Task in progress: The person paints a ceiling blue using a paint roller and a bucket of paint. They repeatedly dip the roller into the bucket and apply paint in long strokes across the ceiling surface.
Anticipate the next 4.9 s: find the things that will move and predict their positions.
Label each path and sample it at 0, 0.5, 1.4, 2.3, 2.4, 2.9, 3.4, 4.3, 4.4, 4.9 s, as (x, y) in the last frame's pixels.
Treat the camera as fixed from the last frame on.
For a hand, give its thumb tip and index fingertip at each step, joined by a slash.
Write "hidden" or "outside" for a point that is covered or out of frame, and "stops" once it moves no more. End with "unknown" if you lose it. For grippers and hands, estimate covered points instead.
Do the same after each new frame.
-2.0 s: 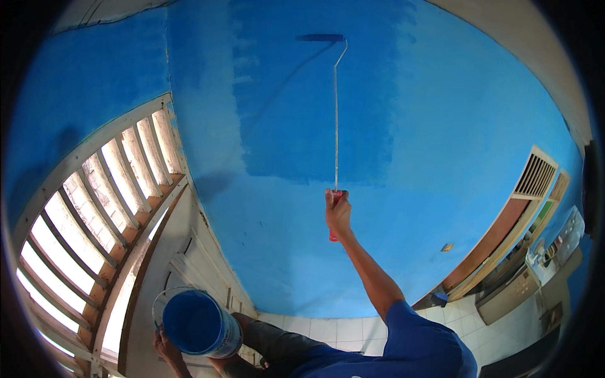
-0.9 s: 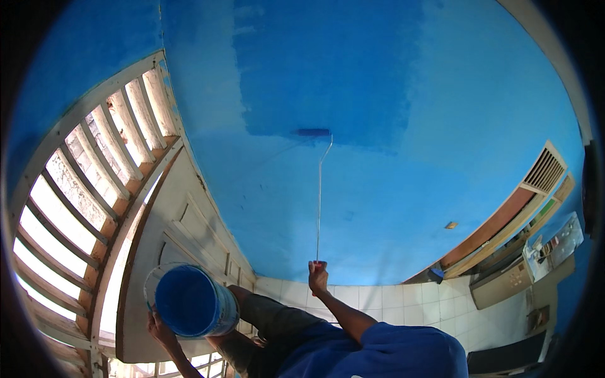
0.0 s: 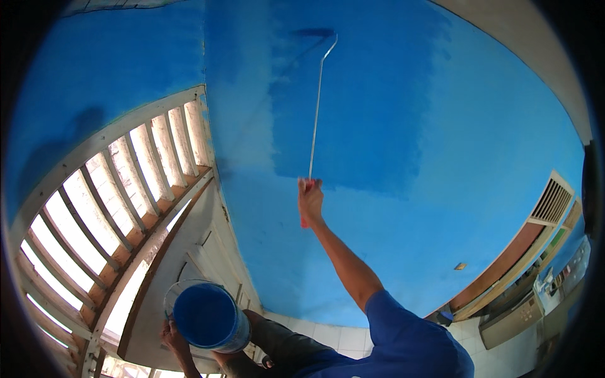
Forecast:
long-handled paint roller with red grip: (316, 118) (302, 86) (305, 188) (294, 266) (289, 273) (260, 273) (268, 279) (271, 292) (267, 295) (257, 312)
blue paint bucket with handle: (210, 318) (209, 318) (208, 319) (211, 314) (212, 315) (214, 316) (211, 315) (196, 326) (194, 328) (187, 336)
left hand: (169, 318)/(173, 314) (169, 318)/(174, 314) (168, 318)/(172, 315) (171, 315)/(174, 311) (171, 315)/(174, 311) (173, 317)/(176, 312) (171, 316)/(174, 312) (157, 329)/(160, 325) (154, 332)/(158, 328) (151, 341)/(155, 338)
right hand: (299, 179)/(309, 184) (285, 135)/(294, 141) (298, 252)/(306, 254) (407, 247)/(395, 232) (397, 242)/(384, 226) (328, 227)/(310, 205) (356, 235)/(340, 220) (363, 283)/(365, 275) (358, 291)/(361, 283) (341, 321)/(343, 313)

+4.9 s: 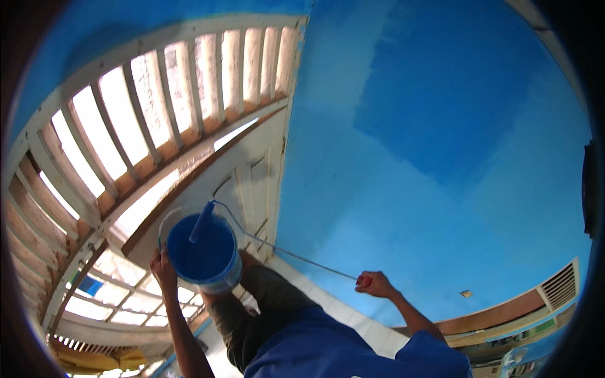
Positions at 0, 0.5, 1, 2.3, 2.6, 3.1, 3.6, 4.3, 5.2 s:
long-handled paint roller with red grip: (281, 249) (350, 126) (373, 27) (340, 83) (328, 119) (318, 177) (314, 177) (316, 187) (324, 180)
right hand: (356, 289)/(360, 282) (361, 200)/(358, 204) (353, 76)/(351, 85) (312, 131)/(314, 136) (301, 169)/(303, 172) (294, 223)/(296, 225) (288, 221)/(291, 224) (294, 234)/(297, 237) (299, 227)/(302, 229)

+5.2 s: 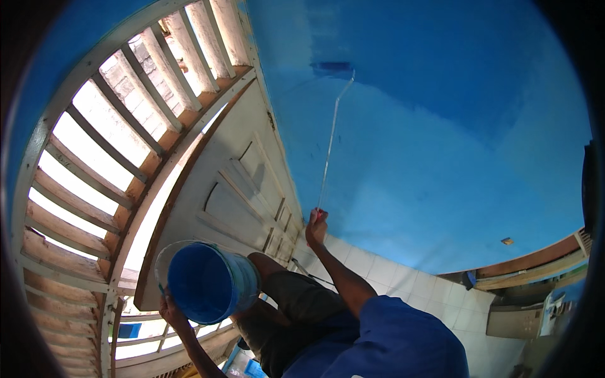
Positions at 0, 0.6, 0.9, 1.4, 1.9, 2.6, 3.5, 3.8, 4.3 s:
long-handled paint roller with red grip: (329, 149) (317, 144) (315, 150) (339, 149) (338, 147) (321, 125) (317, 142) (301, 102) (333, 155)
right hand: (313, 211)/(318, 211) (301, 209)/(307, 209) (301, 211)/(306, 211) (318, 216)/(322, 216) (319, 209)/(324, 208) (305, 194)/(310, 193) (299, 205)/(305, 206) (284, 171)/(292, 171) (321, 219)/(327, 220)

